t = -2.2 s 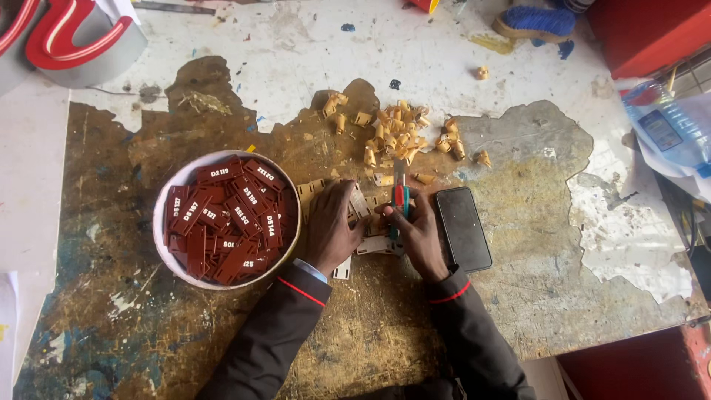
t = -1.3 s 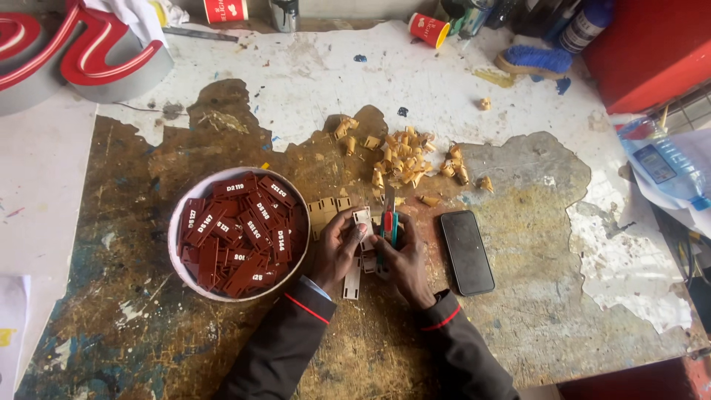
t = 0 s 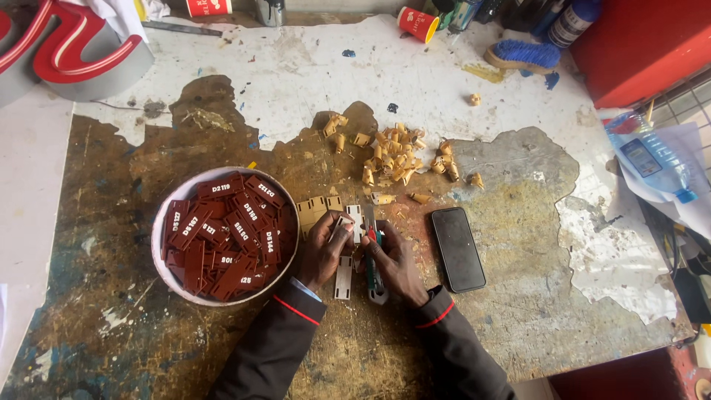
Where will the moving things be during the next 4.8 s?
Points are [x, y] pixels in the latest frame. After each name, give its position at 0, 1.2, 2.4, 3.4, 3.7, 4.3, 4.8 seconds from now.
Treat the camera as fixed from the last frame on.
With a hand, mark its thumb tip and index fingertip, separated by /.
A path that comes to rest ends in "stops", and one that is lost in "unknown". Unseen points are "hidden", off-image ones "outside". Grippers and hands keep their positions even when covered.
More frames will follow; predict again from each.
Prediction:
right hand: [363, 239]/[360, 226] [356, 251]/[355, 225] [355, 251]/[355, 225] [352, 251]/[348, 231] [351, 251]/[348, 229] [356, 250]/[349, 238] [363, 249]/[360, 233]

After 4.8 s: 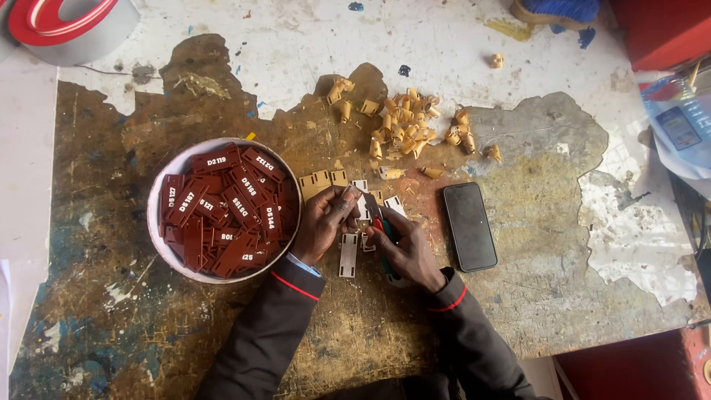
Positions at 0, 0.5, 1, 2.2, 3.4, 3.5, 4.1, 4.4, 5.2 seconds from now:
teal and red utility knife: [382, 234] [380, 236] [379, 231] [383, 228] [386, 237] [389, 231] [406, 208] stops
maroon tag marked D2 142: [353, 204] [353, 207] [351, 210] [358, 214] [357, 210] [355, 207] [369, 224] [374, 229] [364, 212]
curled tan backing paper: hidden hidden hidden hidden hidden hidden [378, 207] [384, 221] [386, 225]
left hand: [352, 193]/[359, 198] [354, 195]/[361, 203] [360, 202]/[363, 201] [359, 204]/[365, 213] [355, 215]/[371, 200] [353, 211]/[369, 197] [367, 219]/[385, 211] [372, 224]/[394, 222] [359, 209]/[376, 207]
right hand: [369, 229]/[367, 212] [369, 230]/[365, 210] [364, 239]/[362, 221] [371, 232]/[372, 223] [369, 241]/[365, 221] [373, 238]/[374, 221] [376, 227]/[383, 202] [385, 226]/[381, 225] [389, 225]/[383, 229]

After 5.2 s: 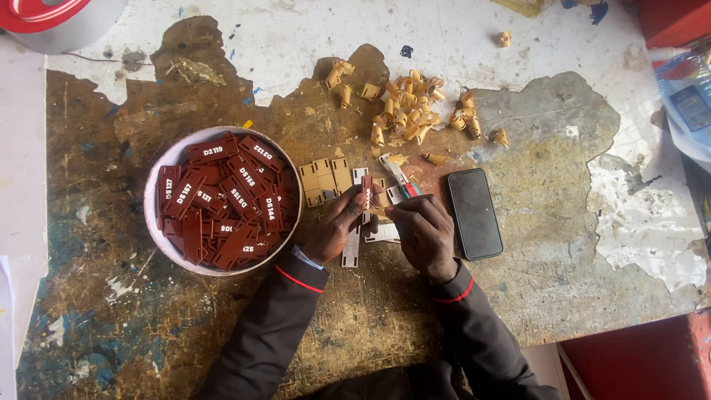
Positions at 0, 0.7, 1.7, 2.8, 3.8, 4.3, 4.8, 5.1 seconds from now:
teal and red utility knife: [410, 191] [410, 191] [410, 198] [392, 208] [401, 205] [400, 203] [401, 206] [394, 208]
maroon tag marked D2 142: [367, 198] [353, 191] [357, 188] [357, 187] [346, 175] [350, 181] [351, 181] [361, 188]
curled tan backing paper: [390, 210] hidden [438, 153] stops
left hand: [362, 195]/[379, 192] [346, 185]/[363, 175] [357, 194]/[362, 172] [356, 190]/[361, 184] [359, 193]/[333, 145] [361, 197]/[340, 152] [355, 192]/[349, 161] [358, 194]/[363, 169]
right hand: [393, 210]/[386, 214] [446, 180]/[456, 151] [400, 208]/[401, 181] [389, 212]/[378, 196] [396, 207]/[385, 193] [395, 208]/[385, 190] [392, 208]/[385, 188] [390, 212]/[379, 194]

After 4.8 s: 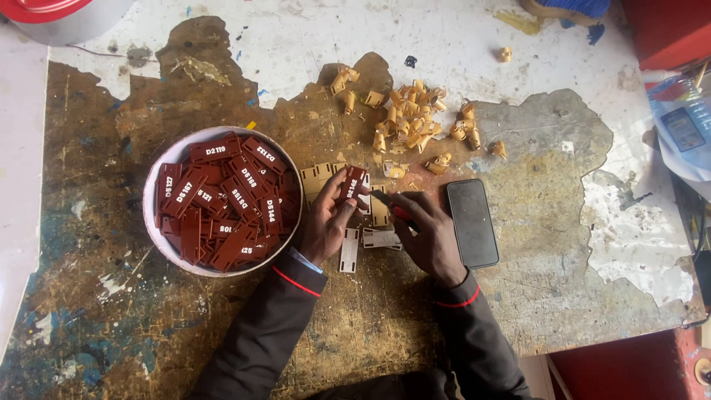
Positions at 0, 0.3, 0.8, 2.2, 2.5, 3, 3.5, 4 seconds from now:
left hand: [355, 199]/[350, 168] [358, 200]/[364, 177] [355, 201]/[358, 182] [344, 191]/[347, 175] [344, 189]/[349, 176] [346, 191]/[353, 181] [351, 194]/[352, 179] [352, 194]/[352, 182]
right hand: [391, 215]/[385, 196] [389, 220]/[379, 201] [395, 214]/[397, 193] [381, 220]/[369, 201] [381, 223]/[367, 200] [373, 224]/[365, 198] [371, 224]/[364, 198] [368, 225]/[365, 197]

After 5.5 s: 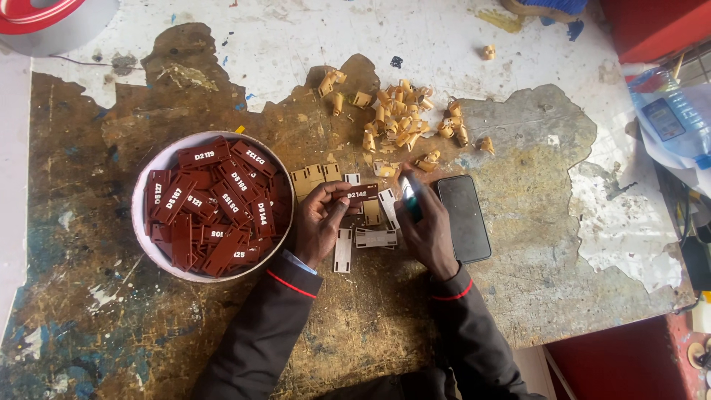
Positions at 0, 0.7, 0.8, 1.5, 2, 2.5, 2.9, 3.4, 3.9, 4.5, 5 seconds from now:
teal and red utility knife: [411, 201] [424, 195] [425, 195] [427, 227] [432, 232] [447, 226] [429, 198] [382, 224] [380, 228] stops
right hand: [399, 206]/[403, 167] [408, 198]/[422, 171] [407, 198]/[426, 168] [419, 201]/[416, 171] [431, 189]/[429, 204] [443, 192]/[483, 163] [414, 192]/[427, 163] [367, 233]/[366, 209] [364, 228]/[359, 204] stops

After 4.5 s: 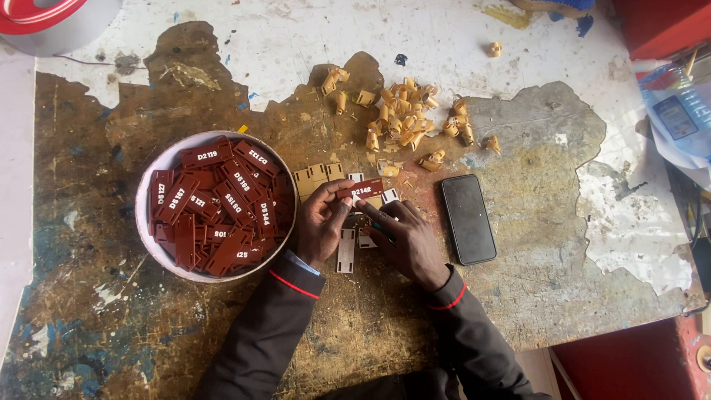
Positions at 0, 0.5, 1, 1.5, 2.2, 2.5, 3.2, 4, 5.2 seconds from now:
teal and red utility knife: [379, 226] [379, 227] [378, 227] [379, 228] [379, 228] [380, 229] [377, 224] [395, 218] [425, 227]
left hand: [349, 197]/[353, 179] [347, 199]/[351, 181] [347, 199]/[350, 181] [347, 200]/[351, 182] [349, 200]/[351, 183] [349, 200]/[350, 183] [351, 201]/[353, 186] [352, 204]/[357, 187] [353, 204]/[357, 193]
right hand: [366, 229]/[361, 203] [366, 230]/[362, 206] [365, 230]/[363, 205] [366, 231]/[362, 206] [365, 231]/[363, 207] [365, 230]/[363, 206] [366, 230]/[363, 200] [384, 221]/[382, 189] [430, 211]/[414, 171]

